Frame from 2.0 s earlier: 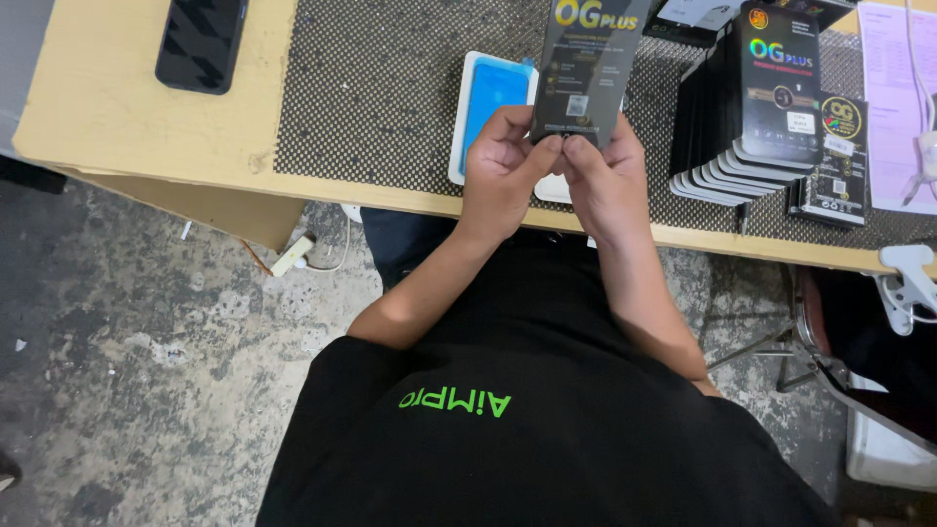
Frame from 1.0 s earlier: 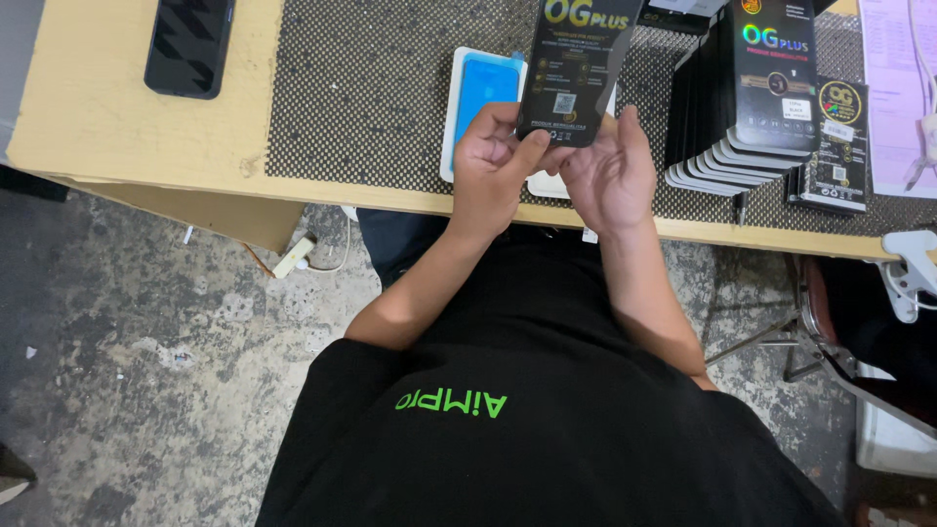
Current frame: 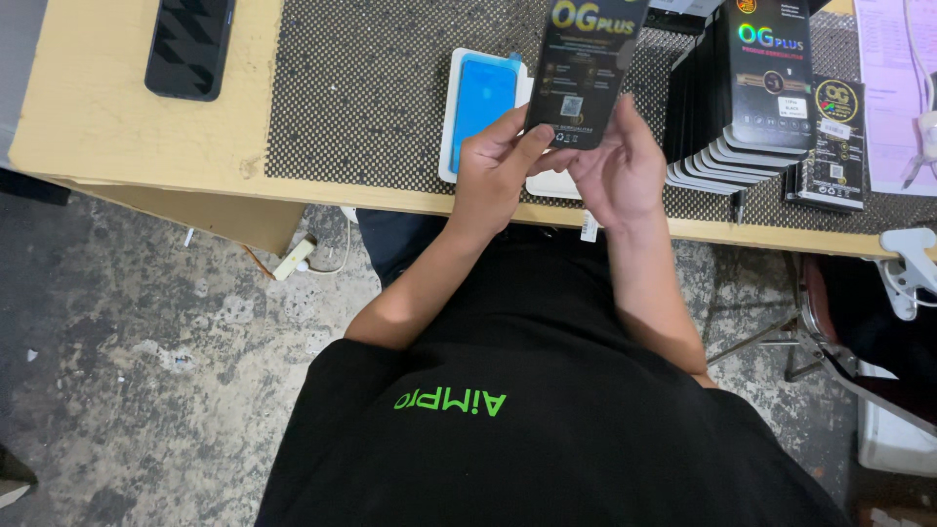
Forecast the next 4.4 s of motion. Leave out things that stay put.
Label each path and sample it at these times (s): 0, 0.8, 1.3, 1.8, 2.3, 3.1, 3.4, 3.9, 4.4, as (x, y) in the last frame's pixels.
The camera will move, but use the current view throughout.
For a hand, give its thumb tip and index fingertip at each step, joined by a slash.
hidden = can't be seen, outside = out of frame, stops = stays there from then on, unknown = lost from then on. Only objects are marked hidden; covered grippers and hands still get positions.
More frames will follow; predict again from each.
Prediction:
phone screen with OG Plus film: (584, 59) (615, 75) (625, 81) (619, 74) (627, 80) (587, 163) (590, 165) (582, 170) (590, 162)
left hand: (549, 140)/(556, 106) (566, 158)/(580, 135) (572, 166)/(587, 143) (568, 159)/(580, 134) (574, 164)/(588, 144) (574, 107)/(603, 91) (558, 87)/(607, 87) (556, 80)/(607, 103) (575, 121)/(584, 128)
right hand: (625, 106)/(573, 95) (688, 69)/(616, 73) (691, 29)/(673, 5) (635, 81)/(624, 53) (629, 112)/(641, 59) (591, 191)/(586, 163) (595, 190)/(591, 160) (587, 192)/(582, 171) (591, 184)/(589, 155)

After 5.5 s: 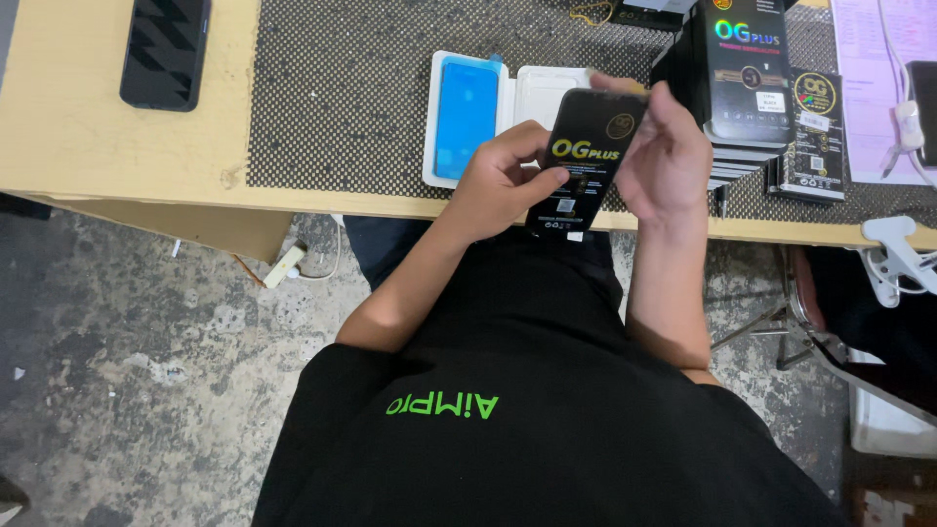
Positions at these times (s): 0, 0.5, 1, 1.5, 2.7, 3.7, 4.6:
phone screen with OG Plus film: (584, 161) (554, 118) (514, 96) (528, 106) (531, 111) (524, 112) (525, 106)
small white barcode sticker: (575, 234) (575, 234) hidden hidden (539, 159) (525, 157) (523, 144)
left hand: (566, 180)/(570, 167) (539, 137)/(538, 100) (502, 123)/(537, 87) (521, 126)/(551, 95) (499, 124)/(537, 108) (499, 128)/(536, 112) (530, 150)/(538, 106)
right hand: (661, 94)/(600, 92) (569, 179)/(559, 156) (531, 191)/(534, 142) (551, 184)/(546, 150) (532, 163)/(561, 160) (519, 156)/(549, 162) (559, 132)/(608, 117)

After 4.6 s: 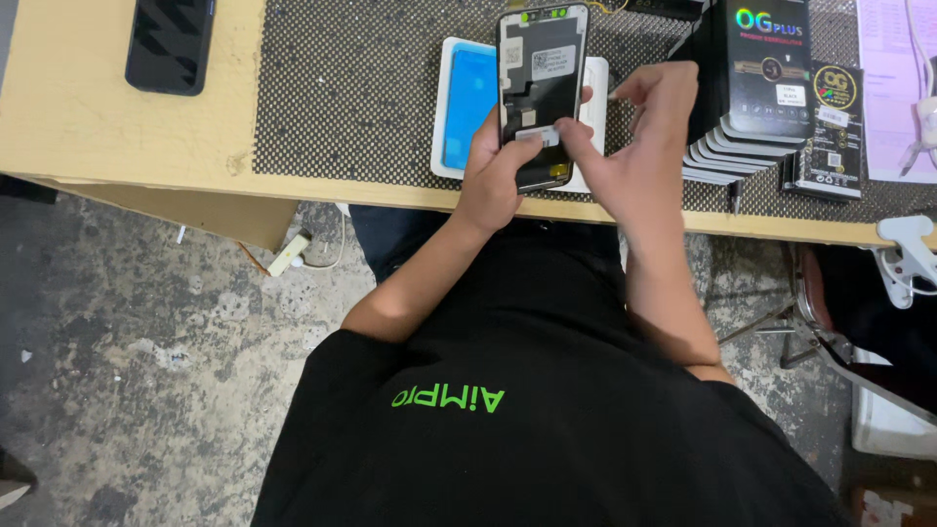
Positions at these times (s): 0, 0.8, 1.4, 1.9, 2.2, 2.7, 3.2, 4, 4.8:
phone screen with OG Plus film: (539, 97) (554, 110) (554, 111) (535, 101) (537, 93) (541, 95) stops
black and clear pen: (733, 198) (733, 198) (747, 193) (851, 227) (653, 174) (625, 156) stops
left hand: (543, 142)/(552, 97) (540, 171)/(567, 108) (553, 165)/(568, 98) (541, 131)/(559, 91) (538, 138)/(552, 92) (537, 144)/(555, 94) (537, 145)/(558, 96) stops
right hand: (574, 124)/(625, 109) (747, 245)/(751, 246) (750, 216)/(773, 211) (791, 204)/(846, 211) (588, 171)/(593, 159) (557, 146)/(567, 149) (555, 147)/(568, 150) (552, 148)/(565, 150) (559, 143)/(571, 146)

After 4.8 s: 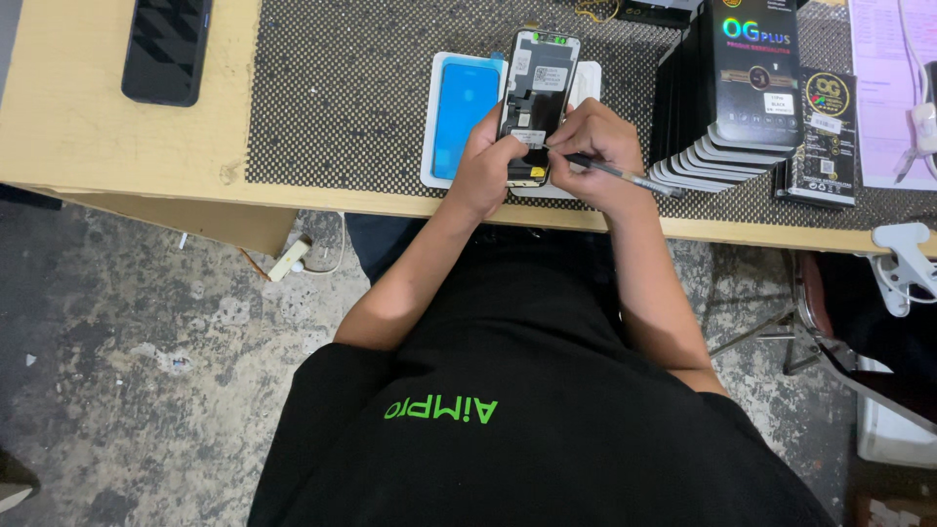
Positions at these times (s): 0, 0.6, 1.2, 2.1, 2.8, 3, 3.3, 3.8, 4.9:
phone screen with OG Plus film: (534, 110) (534, 108) (531, 107) (543, 120) (528, 105) (529, 104) (507, 99) (562, 98) (548, 123)
black and clear pen: (611, 168) (627, 163) (621, 144) hidden hidden hidden hidden hidden (596, 160)
left hand: (529, 154)/(550, 114) (529, 149)/(545, 107) (522, 141)/(550, 96) (527, 153)/(547, 111) (517, 133)/(540, 87) (509, 135)/(541, 90) (481, 128)/(526, 83) (542, 148)/(523, 76) (530, 144)/(531, 100)
right hand: (548, 156)/(559, 158) (567, 154)/(575, 165) (613, 171)/(628, 122) (511, 211)/(527, 137) (525, 198)/(538, 141) (508, 196)/(528, 142) (517, 197)/(537, 148) (567, 171)/(572, 121) (603, 209)/(599, 171)

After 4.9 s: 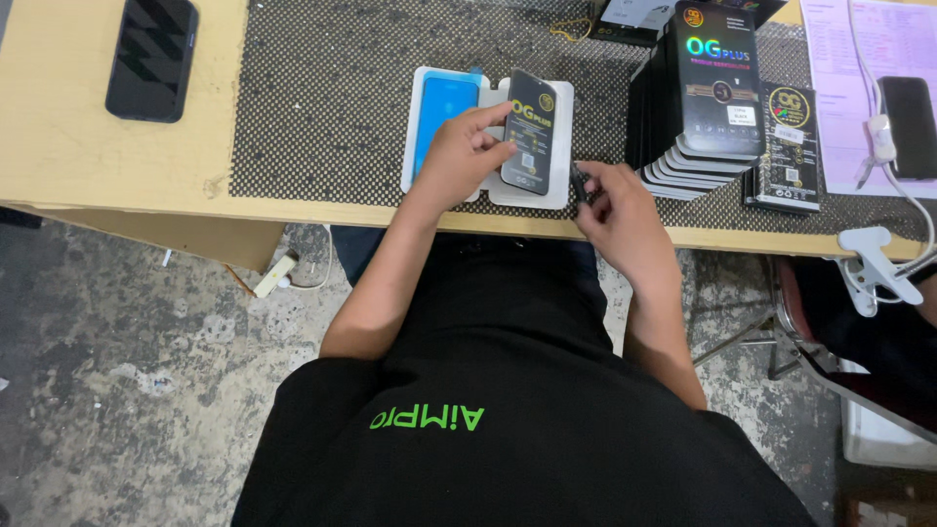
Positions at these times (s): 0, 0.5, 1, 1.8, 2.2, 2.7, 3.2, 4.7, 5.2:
black and clear pen: (577, 168) (583, 151) stops
left hand: (513, 153)/(513, 111) (516, 153)/(516, 110) (521, 158)/(524, 118) (524, 168)/(526, 126) (546, 213)/(535, 157) (538, 236)/(532, 166) (519, 268)/(521, 203) (439, 190)/(432, 153) (432, 192)/(426, 157)
right hand: (585, 215)/(580, 178) (585, 198)/(593, 183) (546, 217)/(562, 177) (549, 216)/(553, 178) (548, 215)/(551, 178) (550, 215)/(549, 179) (560, 162)/(528, 141) (554, 140)/(526, 103) (574, 192)/(556, 194)

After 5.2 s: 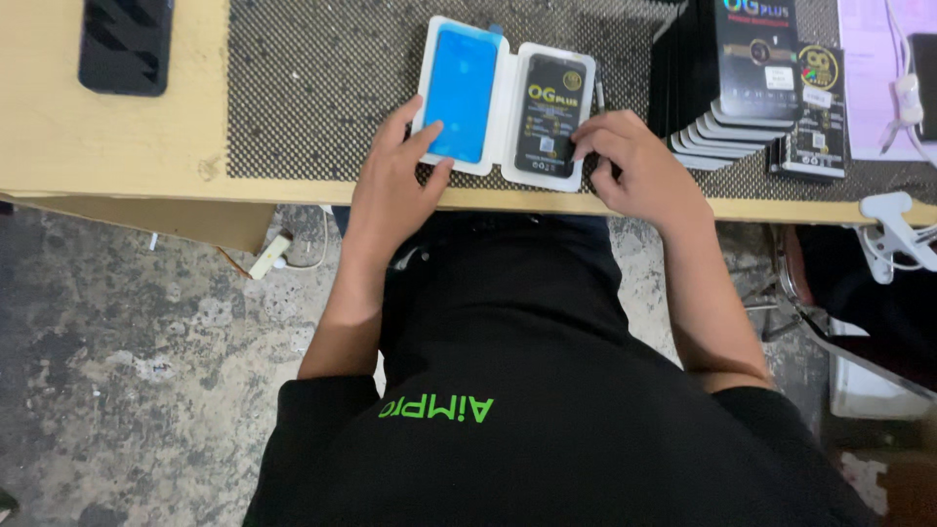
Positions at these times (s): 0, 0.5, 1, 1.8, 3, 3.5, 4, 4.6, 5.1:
hinged OG Plus case with white lining: (505, 107) (503, 106) (451, 108) (476, 108) (761, 63) (748, 59) (758, 55) (715, 46) (547, 106)
stack of OG Plus cases: (729, 73) (729, 73) (729, 73) (729, 73) (729, 73) (733, 89) (739, 84) (698, 48) (553, 28)
left hand: (451, 171)/(443, 133) (448, 164)/(438, 129) (411, 158)/(396, 100) (500, 231)/(497, 167) (705, 185)/(723, 86) (752, 118)/(682, 75) (768, 93)/(676, 69) (672, 125)/(646, 12) (507, 150)/(493, 6)
right hand: (599, 169)/(580, 170) (611, 180)/(579, 180) (542, 216)/(522, 184) (515, 213)/(506, 176) (776, 124)/(855, 48) (809, 70)/(815, 38) (794, 64)/(763, 79) (709, 125)/(733, 71) (539, 151)/(557, 87)

